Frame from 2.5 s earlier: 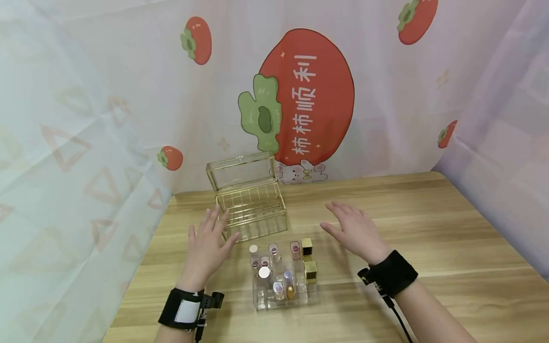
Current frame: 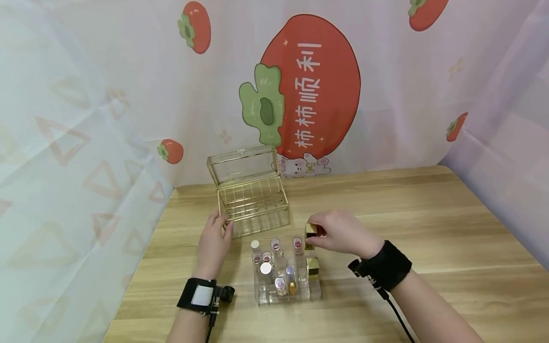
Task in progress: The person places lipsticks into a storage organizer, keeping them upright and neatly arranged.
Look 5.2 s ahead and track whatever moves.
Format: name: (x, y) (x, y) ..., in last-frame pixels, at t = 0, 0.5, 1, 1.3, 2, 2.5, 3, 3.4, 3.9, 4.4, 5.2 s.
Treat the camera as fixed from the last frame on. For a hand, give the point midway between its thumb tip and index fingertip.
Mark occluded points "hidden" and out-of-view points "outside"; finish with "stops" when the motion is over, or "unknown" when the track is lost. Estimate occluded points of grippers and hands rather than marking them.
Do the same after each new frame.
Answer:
square gold lipstick: (311, 235) (313, 228) (309, 222) (303, 219) (288, 228) (264, 216) (241, 201) (232, 193) (228, 192) (227, 193) (225, 199)
left hand: (226, 221) (225, 221) (224, 217) (243, 211) (287, 233) (264, 219) (238, 203) (228, 196) (224, 194) stops
right hand: (308, 241) (312, 233) (305, 229) (296, 224) (285, 233) (297, 224) (303, 234) (303, 247) (302, 255) stops

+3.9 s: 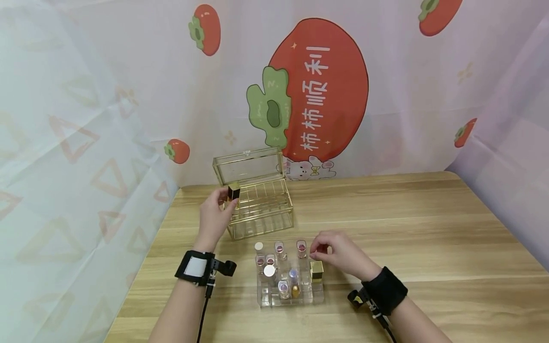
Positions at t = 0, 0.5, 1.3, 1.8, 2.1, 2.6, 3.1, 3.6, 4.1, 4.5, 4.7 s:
square gold lipstick: (233, 193) (233, 194) (230, 199) (230, 205) (230, 205) (231, 212) (232, 218) (234, 223) (235, 225) stops
left hand: (229, 195) (228, 193) (229, 196) (229, 202) (229, 202) (230, 207) (232, 211) (231, 212) stops

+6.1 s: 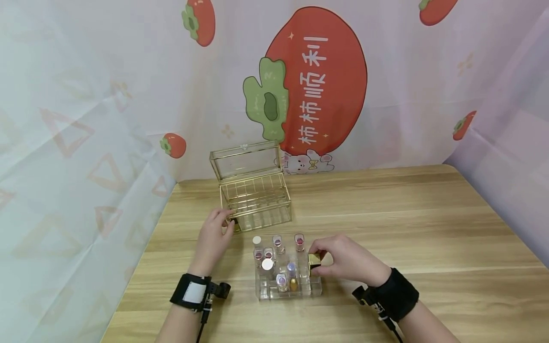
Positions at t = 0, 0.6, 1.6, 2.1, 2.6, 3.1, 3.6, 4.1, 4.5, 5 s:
square gold lipstick: (315, 264) (314, 258) (301, 234) (294, 232) (288, 225) (255, 197) (242, 193) (238, 195) (238, 199) (238, 202)
left hand: (230, 217) (229, 218) (270, 221) (293, 233) (286, 224) (252, 191) (241, 187) (237, 192) (237, 195) (237, 199)
right hand: (307, 267) (307, 261) (299, 234) (292, 235) (295, 231) (302, 250) (303, 269) (303, 274) stops

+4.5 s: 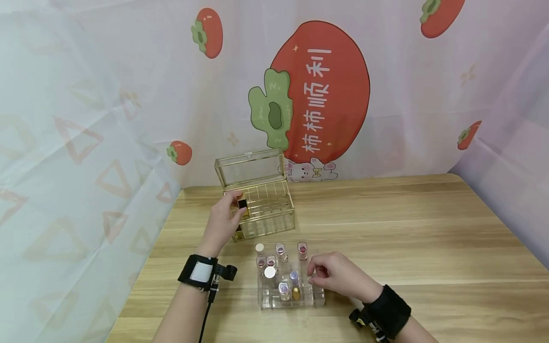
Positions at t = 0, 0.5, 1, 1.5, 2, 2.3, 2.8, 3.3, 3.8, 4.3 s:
square gold lipstick: (242, 205) (242, 208) (243, 213) (244, 219) (245, 222) (246, 223) (247, 227) stops
left hand: (241, 201) (241, 205) (241, 210) (242, 212) (242, 214) (242, 214) (242, 214) (238, 214) (236, 222) (239, 227)
right hand: (306, 282) (306, 282) (305, 282) (305, 282) (305, 282) (305, 281) (305, 281) (305, 278) (301, 255) (297, 256)

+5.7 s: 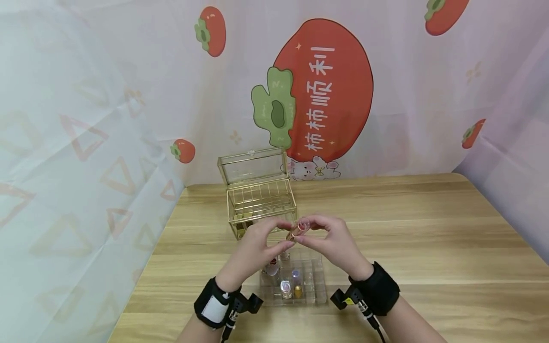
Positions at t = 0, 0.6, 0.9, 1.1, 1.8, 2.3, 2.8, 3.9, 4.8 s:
pink lipstick with clear cap: (298, 230) (296, 229) (279, 217) (264, 207) (238, 193) (245, 196) (252, 202) (257, 211) (260, 224)
left hand: (289, 236) (290, 235) (279, 220) (263, 209) (237, 193) (243, 191) (252, 198) (254, 209) (251, 210)
right hand: (292, 234) (289, 235) (297, 237) (299, 249) (300, 266) stops

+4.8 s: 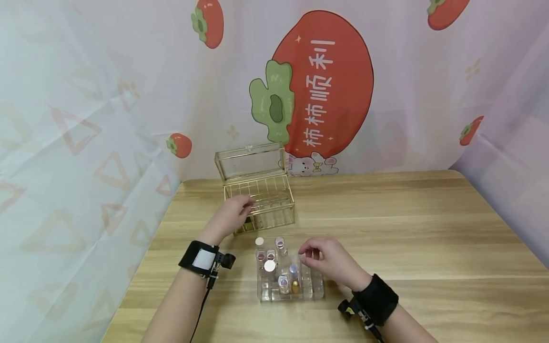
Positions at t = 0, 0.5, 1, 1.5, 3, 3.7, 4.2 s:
pink lipstick with clear cap: (281, 247) (281, 247) (281, 247) (283, 236) (278, 218) (260, 196) (257, 194)
left hand: (249, 206) (246, 227) (255, 256) (252, 238) (279, 217) (257, 189) (257, 186)
right hand: (296, 259) (281, 249) (276, 251) (276, 239) (283, 229) (288, 259) (289, 263)

